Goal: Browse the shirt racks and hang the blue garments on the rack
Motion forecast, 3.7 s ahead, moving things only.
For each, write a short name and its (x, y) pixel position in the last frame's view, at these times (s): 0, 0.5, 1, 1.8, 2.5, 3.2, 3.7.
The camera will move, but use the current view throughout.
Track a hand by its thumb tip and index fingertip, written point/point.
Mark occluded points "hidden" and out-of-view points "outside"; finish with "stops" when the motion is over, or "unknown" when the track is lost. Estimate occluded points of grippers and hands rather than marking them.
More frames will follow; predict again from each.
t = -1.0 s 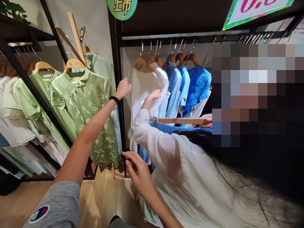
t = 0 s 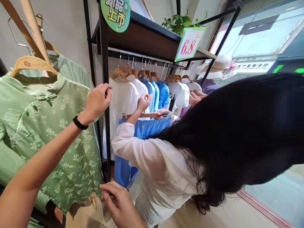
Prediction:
left hand: (108, 91)/(112, 90) (129, 88)/(129, 86) (120, 82)/(122, 82) (100, 111)/(105, 111) (123, 124)/(127, 124) (202, 175)/(198, 174) outside
right hand: (104, 195)/(97, 188) (112, 189)/(106, 183) (129, 188)/(120, 185) (111, 194)/(102, 193) (123, 186)/(115, 183) (219, 214)/(209, 203) unknown

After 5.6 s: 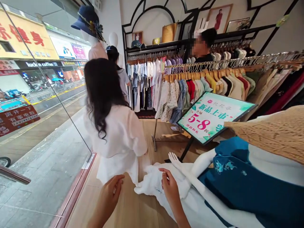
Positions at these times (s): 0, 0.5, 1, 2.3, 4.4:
left hand: (123, 178)/(126, 178) (117, 154)/(121, 157) (112, 126)/(115, 128) (119, 107)/(122, 108) (157, 86)/(158, 85)

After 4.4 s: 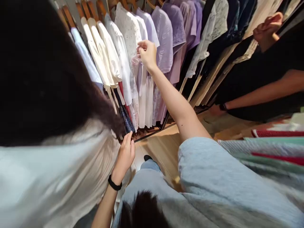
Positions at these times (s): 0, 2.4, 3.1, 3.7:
right hand: (140, 47)/(137, 45) (146, 79)/(144, 82) (143, 45)/(138, 40) (152, 48)/(147, 43)

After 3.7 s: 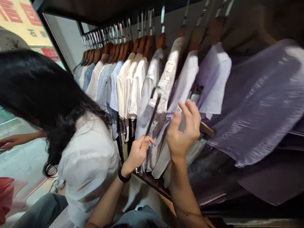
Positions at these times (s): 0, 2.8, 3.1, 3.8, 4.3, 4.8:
long metal S-hook: (149, 130) (48, 210) (51, 212) outside outside hidden
left hand: (147, 138)/(153, 144) (90, 202)/(97, 208) (92, 198)/(100, 204) outside outside unknown
right hand: (172, 113)/(171, 102) (20, 185)/outside (12, 194)/outside outside unknown

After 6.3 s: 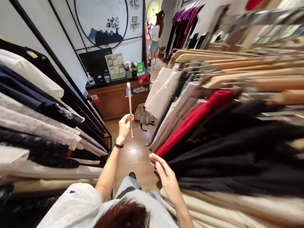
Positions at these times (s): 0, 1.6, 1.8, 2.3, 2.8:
long metal S-hook: (130, 111) (224, 56) (248, 47) outside outside
left hand: (132, 118)/(133, 117) (222, 55)/(223, 56) (247, 45)/(249, 47) outside outside
right hand: (158, 164)/(151, 157) (215, 59)/(214, 60) (241, 49)/(235, 54) (301, 45)/(286, 55) outside

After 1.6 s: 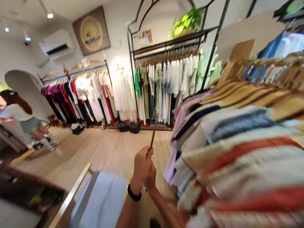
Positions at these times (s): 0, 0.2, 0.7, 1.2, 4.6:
long metal S-hook: (152, 146) (152, 117) (166, 100) (192, 93) outside
blue trousers on a wooden clip hanger: hidden hidden (237, 73) (237, 73) (292, 75)
left hand: (150, 148)/(153, 149) (153, 118)/(155, 118) (166, 99)/(167, 100) (193, 92)/(194, 93) outside
right hand: (145, 157)/(138, 152) (150, 123)/(144, 125) (163, 102)/(161, 108) (185, 96)/(184, 101) outside

